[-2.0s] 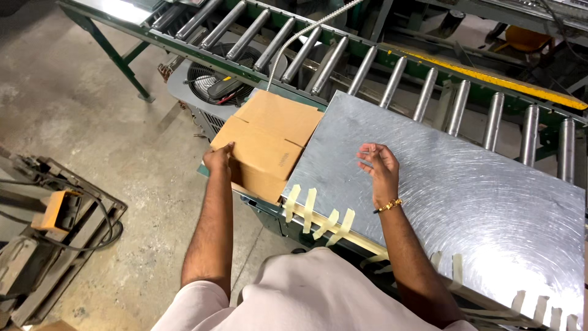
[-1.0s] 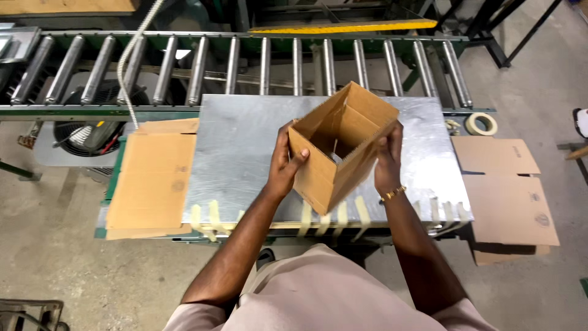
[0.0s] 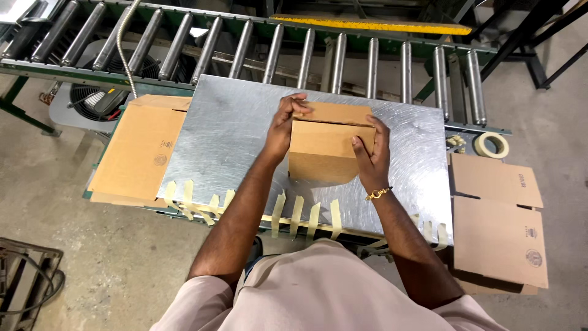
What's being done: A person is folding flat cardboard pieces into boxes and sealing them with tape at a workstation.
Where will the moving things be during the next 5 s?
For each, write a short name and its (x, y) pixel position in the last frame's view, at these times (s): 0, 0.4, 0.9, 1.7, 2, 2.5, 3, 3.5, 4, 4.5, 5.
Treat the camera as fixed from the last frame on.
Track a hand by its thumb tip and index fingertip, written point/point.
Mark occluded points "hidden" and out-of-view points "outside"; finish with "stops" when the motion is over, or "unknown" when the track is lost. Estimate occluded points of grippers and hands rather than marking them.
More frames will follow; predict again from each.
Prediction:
small brown cardboard box: (331, 141) (326, 137) (321, 135) (323, 139) (333, 141) (332, 146) (329, 145) (329, 146) (331, 146) (321, 147) (318, 138)
masking tape strip: (213, 204) (213, 204) (213, 204) (208, 221) (305, 144) (318, 138) (321, 138) (323, 139) (319, 140) (320, 130) (313, 121)
left hand: (303, 118)/(306, 112) (314, 126)/(308, 117) (189, 208)/(187, 212) (205, 217)/(201, 223) (307, 135)/(315, 134) (365, 125)/(365, 124) (366, 126)/(365, 125) (366, 121)/(364, 116) (365, 121)/(365, 117) (358, 118)/(358, 115) (287, 118)/(287, 112)
right hand: (355, 140)/(367, 116) (352, 138)/(361, 117) (357, 133)/(363, 122) (358, 135)/(367, 122) (362, 132)/(369, 119) (402, 121)/(380, 122) (385, 123)/(386, 118) (379, 129)/(388, 124) (365, 166)/(378, 140) (332, 143)/(359, 105) (329, 142)/(360, 107)

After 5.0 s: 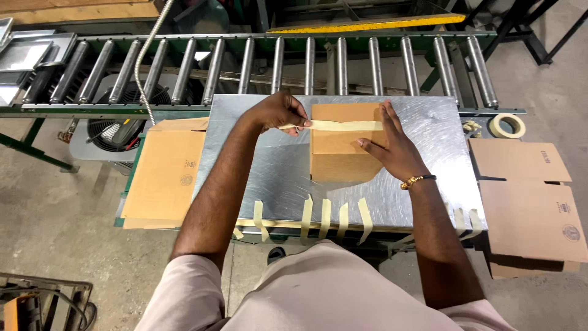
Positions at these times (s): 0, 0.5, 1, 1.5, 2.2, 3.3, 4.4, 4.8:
small brown cardboard box: (346, 142) (347, 141) (350, 138) (348, 137) (434, 124) (439, 119) stops
long narrow cardboard box: (164, 173) (164, 173) (164, 173) (164, 173) (164, 173) (163, 178) (255, 165) (320, 149)
masking tape strip: (335, 126) (342, 126) (350, 124) (349, 124) hidden (373, 145) hidden hidden
left hand: (309, 127)/(307, 121) (310, 136)/(304, 135) (348, 127)/(307, 112) (320, 115)/(309, 120) (414, 138)/(388, 101) (146, 206)/(129, 227) (178, 165)/(175, 151) (246, 158)/(258, 131)
right hand: (355, 145)/(380, 107) (356, 143)/(381, 108) (371, 133)/(384, 106) (376, 115)/(393, 104) (461, 144)/(492, 112) (305, 186)/(307, 164) (358, 179)/(387, 146) (398, 169)/(407, 133)

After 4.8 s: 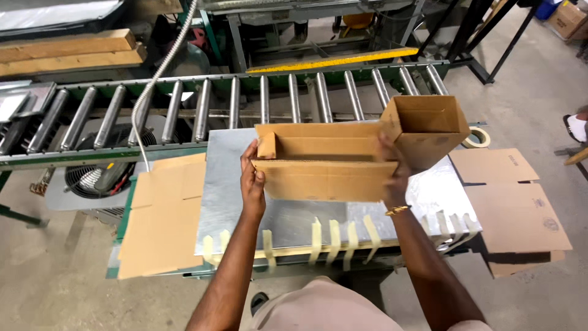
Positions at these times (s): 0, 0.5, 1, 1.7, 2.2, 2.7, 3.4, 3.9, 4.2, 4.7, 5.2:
masking tape strip: (469, 224) (469, 224) (469, 224) (490, 241) (392, 142) (325, 159) (315, 155) (311, 153) (313, 153) (321, 152) (336, 154)
left hand: (263, 176)/(268, 152) (284, 165)/(295, 136) (312, 156)/(294, 147) (304, 153)/(299, 140) (309, 157)/(299, 145) (286, 139)/(284, 139) (274, 155)/(274, 154) (262, 158)/(255, 158) (263, 182)/(249, 174) (287, 159)/(289, 151) (287, 160)/(289, 151)
right hand: (394, 174)/(395, 144) (359, 159)/(376, 138) (452, 219)/(434, 220) (492, 254)/(491, 258) (399, 136)/(391, 162) (323, 162)/(308, 157) (323, 158)/(308, 155) (322, 154)/(315, 142) (319, 156)/(315, 144) (338, 155)/(332, 142) (385, 157)/(383, 154)

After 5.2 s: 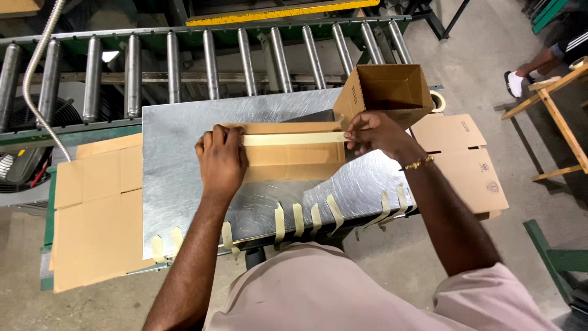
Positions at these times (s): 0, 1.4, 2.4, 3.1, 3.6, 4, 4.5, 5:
small brown cardboard box: (386, 99) (386, 99) (391, 121) (377, 118) stops
long narrow cardboard box: (285, 152) (279, 174) (415, 68) (409, 69) stops
wide printed cardboard box: (462, 164) (462, 164) (462, 164) (438, 170) (503, 168) (500, 187) (290, 165) (282, 142)
masking tape strip: (294, 139) (280, 167) (454, 51) (449, 50) stops
left hand: (239, 145)/(240, 134) (245, 217)/(212, 148) (436, 83)/outside (480, 144)/(504, 83) (493, 155)/(486, 102) (417, 206)/(416, 188) (245, 213)/(211, 183) (210, 148)/(212, 123)
right hand: (347, 137)/(345, 134) (330, 188)/(332, 169) (407, 126)/(434, 84) (472, 209)/(477, 230) (545, 228)/(549, 234) (585, 206)/outside (348, 176)/(361, 133) (317, 181)/(339, 133)

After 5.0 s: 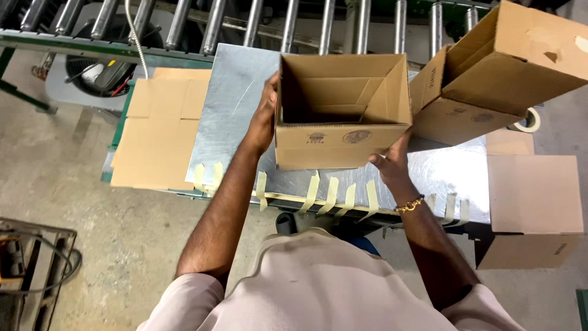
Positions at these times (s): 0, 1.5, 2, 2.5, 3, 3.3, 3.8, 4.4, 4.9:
wide printed cardboard box: (342, 110) (342, 130) (337, 124) (338, 128) (339, 124) (338, 125) (339, 121) (338, 124) (338, 119)
masking tape strip: (311, 193) (311, 193) (354, 246) (388, 98) (389, 114) (373, 111) (372, 111) (371, 112) (342, 112)
left hand: (273, 91)/(281, 69) (288, 207)/(287, 208) (335, 242)/(340, 237) (375, 102)/(375, 100) (376, 115)/(380, 111) (378, 107)/(380, 104) (374, 111)/(377, 104) (371, 116)/(375, 109) (343, 115)/(341, 112)
right hand: (364, 159)/(405, 117) (370, 129)/(366, 114) (366, 127)/(366, 106) (361, 126)/(366, 110) (424, 102)/(424, 106) (395, 99)/(398, 110) (393, 104)/(403, 116) (406, 113)/(416, 96) (348, 133)/(378, 85)

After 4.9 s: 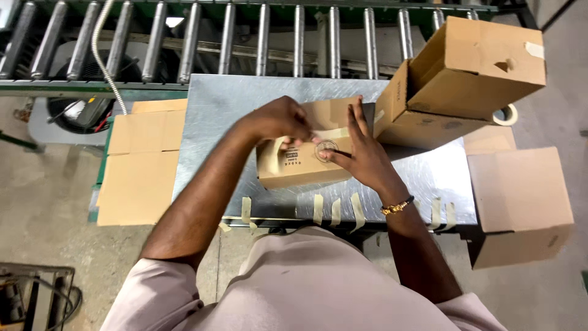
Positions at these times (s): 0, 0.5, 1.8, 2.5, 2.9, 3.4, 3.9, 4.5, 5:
small brown cardboard box: (423, 120) (423, 120) (423, 120) (423, 120) (423, 120) (425, 124) (398, 130) (453, 47) (321, 123)
long narrow cardboard box: (478, 66) (478, 66) (478, 66) (478, 66) (478, 66) (478, 66) (439, 69) outside (332, 34)
wide printed cardboard box: (311, 143) (306, 142) (305, 146) (309, 150) (295, 142) (290, 141) (281, 140) (297, 136) (300, 162)
masking tape strip: (534, 50) (534, 50) (534, 50) (534, 50) (534, 50) (534, 50) (493, 56) hidden hidden
left hand: (313, 140)/(311, 137) (257, 145)/(257, 147) (276, 168)/(258, 142) (289, 174)/(247, 140) (240, 149)/(243, 155) (241, 151)/(244, 149) (223, 150)/(225, 151) (238, 147)/(243, 145) (244, 149)/(252, 145)
right hand: (319, 157)/(344, 107) (320, 154)/(348, 105) (338, 196)/(351, 137) (378, 125)/(370, 133) (452, 152)/(450, 149) (450, 151)/(446, 107) (413, 158)/(428, 125) (447, 108)/(460, 66) (351, 142)/(348, 91)

